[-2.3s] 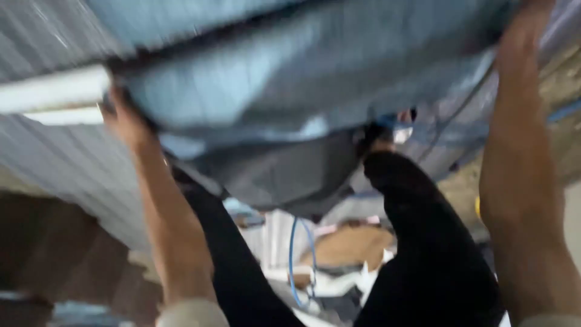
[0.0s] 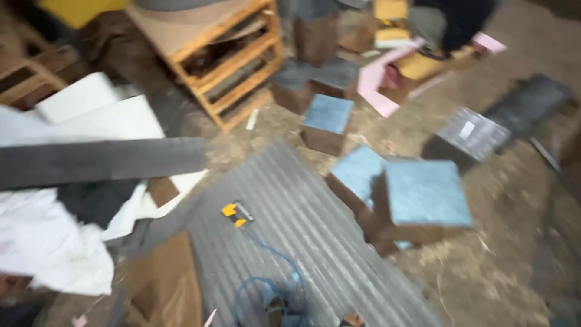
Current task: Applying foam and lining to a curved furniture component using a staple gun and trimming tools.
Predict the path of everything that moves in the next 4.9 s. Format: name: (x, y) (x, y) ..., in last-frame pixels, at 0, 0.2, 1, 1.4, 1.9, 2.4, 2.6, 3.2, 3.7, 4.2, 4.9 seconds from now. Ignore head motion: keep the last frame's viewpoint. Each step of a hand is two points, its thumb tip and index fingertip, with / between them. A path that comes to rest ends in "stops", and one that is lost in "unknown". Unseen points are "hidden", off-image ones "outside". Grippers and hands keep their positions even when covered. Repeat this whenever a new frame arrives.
long metal blade: hidden hidden (245, 17) (249, 4) outside outside outside outside outside outside outside
wide gray foam sheet: (172, 4) (172, 4) (172, 4) (172, 4) (172, 4) outside outside outside outside outside outside

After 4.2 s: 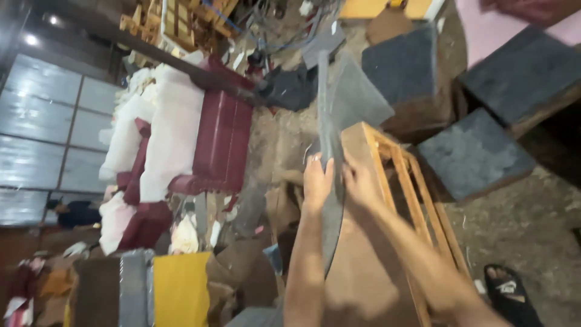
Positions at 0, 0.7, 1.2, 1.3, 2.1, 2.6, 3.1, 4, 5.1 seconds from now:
long metal blade: (338, 153) (333, 178) (331, 238) (323, 278) (293, 321) outside outside outside outside
narrow gray foam strip: (323, 109) (322, 139) (320, 183) (321, 192) (303, 257) (295, 282) (278, 303) (264, 324) outside
wide gray foam sheet: (333, 204) (330, 214) (327, 233) (327, 224) (313, 264) (305, 279) (299, 295) (283, 321) (282, 324)
left hand: (332, 158)/(323, 151) (329, 192)/(322, 185) (321, 236)/(312, 225) (319, 245)/(310, 234) (293, 302)/(287, 289) (283, 318)/(278, 304) outside/(258, 324) outside outside
right hand: (346, 169)/(345, 149) (342, 201)/(341, 186) (332, 257)/(335, 241) (326, 288)/(329, 270) outside/(299, 322) outside outside outside outside

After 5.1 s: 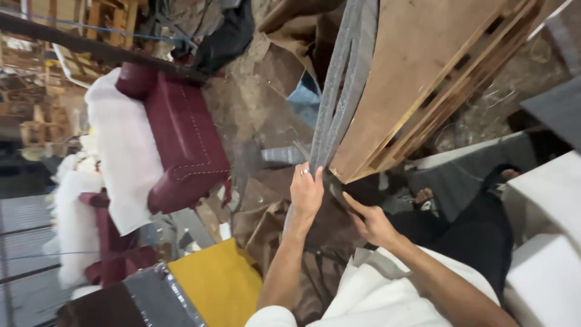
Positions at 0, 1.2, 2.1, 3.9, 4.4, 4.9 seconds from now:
long metal blade: (330, 183) outside outside hidden hidden outside
narrow gray foam strip: (329, 100) (250, 126) outside hidden outside outside
wide gray foam sheet: (356, 64) outside stops
left hand: (320, 168)/(308, 162) (193, 95)/(193, 96) outside unknown
right hand: (357, 220)/(350, 196) outside outside outside outside outside

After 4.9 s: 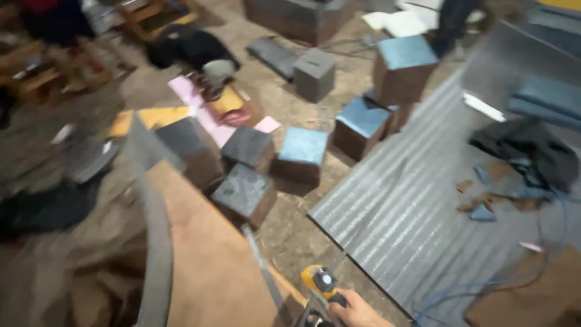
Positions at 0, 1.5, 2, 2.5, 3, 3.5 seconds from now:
yellow pneumatic staple gun: (321, 289) outside outside (161, 323) outside outside
left hand: (139, 316)/(136, 305) (181, 319)/(186, 304) outside/(180, 317) outside/(173, 313) outside/(160, 310) outside/(151, 320)
right hand: (329, 302)/(325, 299) outside outside outside outside outside

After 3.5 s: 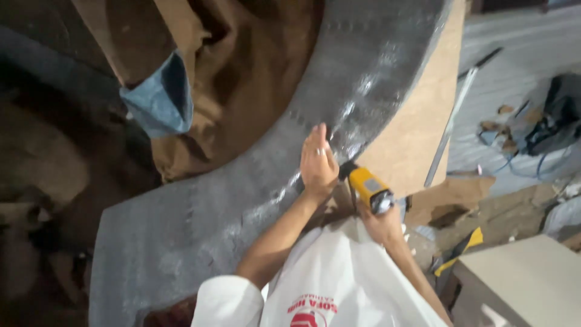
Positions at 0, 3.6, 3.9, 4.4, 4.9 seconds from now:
long metal blade: (450, 127) (448, 129) (445, 119) (432, 92) (428, 96)
yellow pneumatic staple gun: (367, 187) hidden (464, 187) (508, 163) outside
left hand: (330, 143)/(326, 123) (446, 156)/(447, 137) (455, 130)/(462, 107) (434, 118)/(437, 101) outside

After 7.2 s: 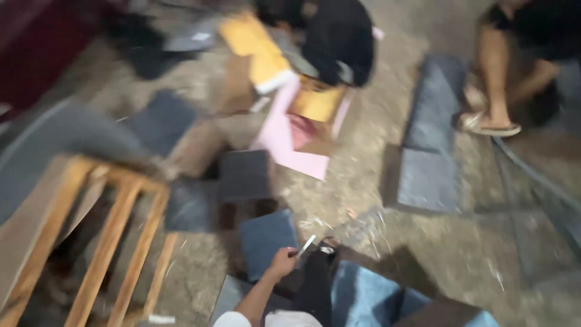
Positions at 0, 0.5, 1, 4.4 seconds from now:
strip of staples: (306, 246) outside outside hidden
left hand: (298, 258)/(301, 252) outside outside outside

